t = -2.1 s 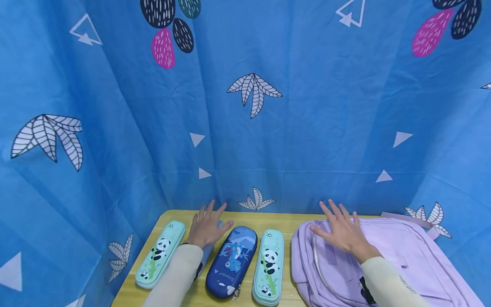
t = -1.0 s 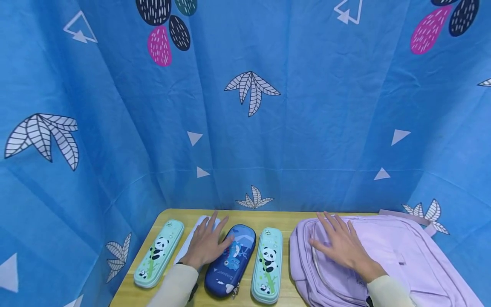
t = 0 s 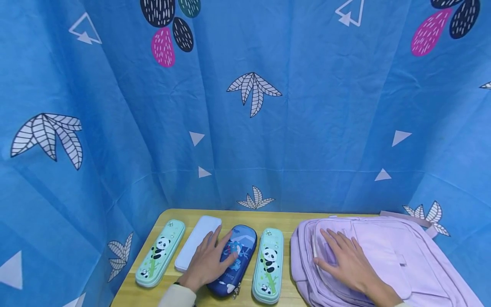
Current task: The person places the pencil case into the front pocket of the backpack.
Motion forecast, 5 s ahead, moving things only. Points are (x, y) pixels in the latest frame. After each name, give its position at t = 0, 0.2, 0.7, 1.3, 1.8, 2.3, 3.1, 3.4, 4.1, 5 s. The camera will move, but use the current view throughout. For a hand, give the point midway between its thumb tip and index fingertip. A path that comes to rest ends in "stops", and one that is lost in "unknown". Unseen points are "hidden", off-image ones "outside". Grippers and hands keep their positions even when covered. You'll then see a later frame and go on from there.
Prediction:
left hand: (237, 241) (237, 244) (238, 249) (240, 255) (240, 259) (240, 260) unknown
right hand: (318, 242) (319, 247) (320, 257) (320, 265) stops

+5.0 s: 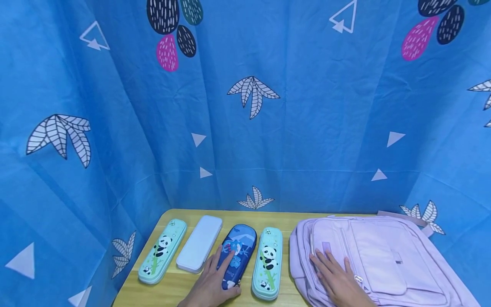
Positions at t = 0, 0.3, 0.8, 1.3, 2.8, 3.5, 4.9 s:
right hand: (314, 263) (315, 264) (316, 264) (316, 263) (333, 249) (338, 248) (361, 244)

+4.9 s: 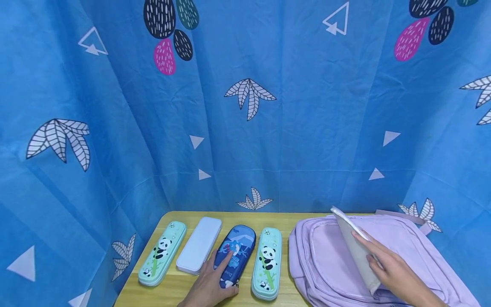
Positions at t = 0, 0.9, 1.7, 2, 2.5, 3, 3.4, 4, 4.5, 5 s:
dark blue pencil case: (234, 258) (234, 255) (254, 245) (268, 249) (294, 255) (317, 260) (330, 264) (342, 268) stops
left hand: (238, 269) (236, 264) (250, 254) (263, 258) (285, 263) (305, 267) (317, 270) (333, 272) (335, 272) (321, 263)

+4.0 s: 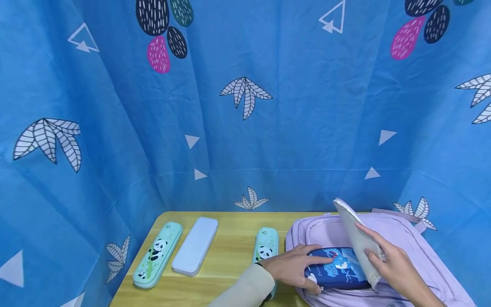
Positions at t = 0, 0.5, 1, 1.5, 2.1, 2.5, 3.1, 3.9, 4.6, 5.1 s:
mint green panda pencil case: (265, 256) (265, 256) (265, 256) (265, 256) (265, 256) (265, 256) (265, 256) (265, 256) (259, 263) (249, 259)
left hand: (330, 271) (332, 271) (318, 263) (312, 262) (328, 261) (341, 265) (337, 264) (291, 257) (278, 268) (262, 261)
right hand: (360, 235) (359, 235) (360, 235) (359, 235) (357, 235) (359, 235) (359, 235) (357, 236) (354, 237) (347, 238)

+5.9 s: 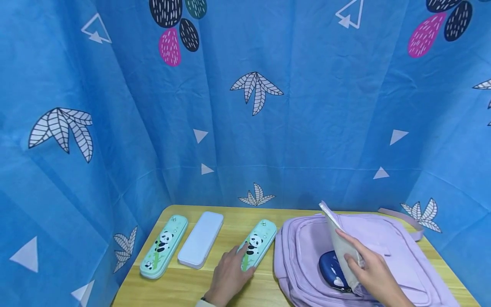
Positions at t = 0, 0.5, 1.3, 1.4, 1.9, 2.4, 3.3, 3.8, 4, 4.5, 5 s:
mint green panda pencil case: (253, 249) (246, 246) (243, 244) (243, 244) (249, 239) (261, 238) (289, 241) (295, 240) stops
lilac backpack: (361, 262) (353, 263) (350, 263) (350, 263) (350, 263) (342, 263) (332, 263) stops
left hand: (253, 254) (243, 250) (240, 247) (241, 247) (244, 243) (255, 241) (282, 241) (296, 238) (294, 239) (277, 239) (282, 238)
right hand: (341, 241) (335, 242) (332, 239) (330, 238) (330, 236) (323, 234) (310, 236) (310, 235) stops

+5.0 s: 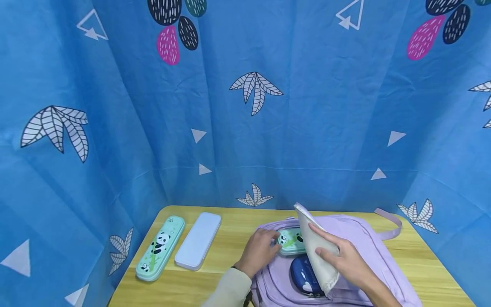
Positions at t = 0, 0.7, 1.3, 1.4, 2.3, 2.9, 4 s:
left hand: (281, 239) (291, 237) (273, 236) (267, 236) (223, 243) (208, 248) (201, 251)

